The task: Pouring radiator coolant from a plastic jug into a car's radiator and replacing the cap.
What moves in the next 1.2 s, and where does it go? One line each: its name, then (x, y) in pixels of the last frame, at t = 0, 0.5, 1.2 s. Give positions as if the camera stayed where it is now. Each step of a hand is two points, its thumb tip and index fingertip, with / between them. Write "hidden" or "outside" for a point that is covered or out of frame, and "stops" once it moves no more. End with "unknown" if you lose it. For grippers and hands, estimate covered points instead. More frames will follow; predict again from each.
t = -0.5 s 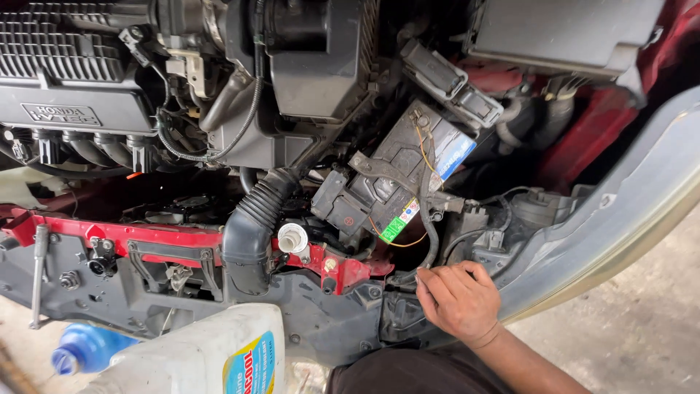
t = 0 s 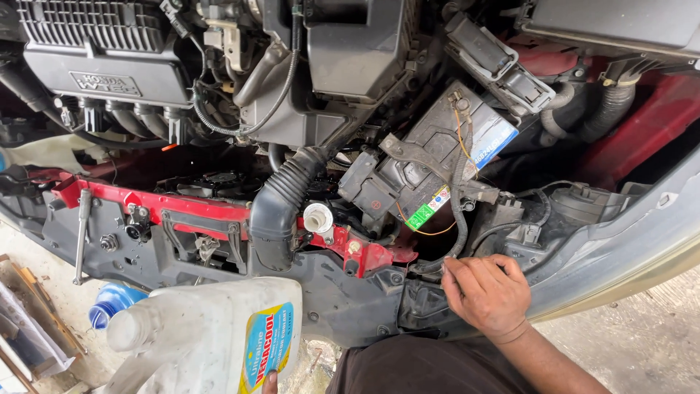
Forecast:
right hand: (446, 261)/(449, 263) (452, 279)/(444, 244) outside

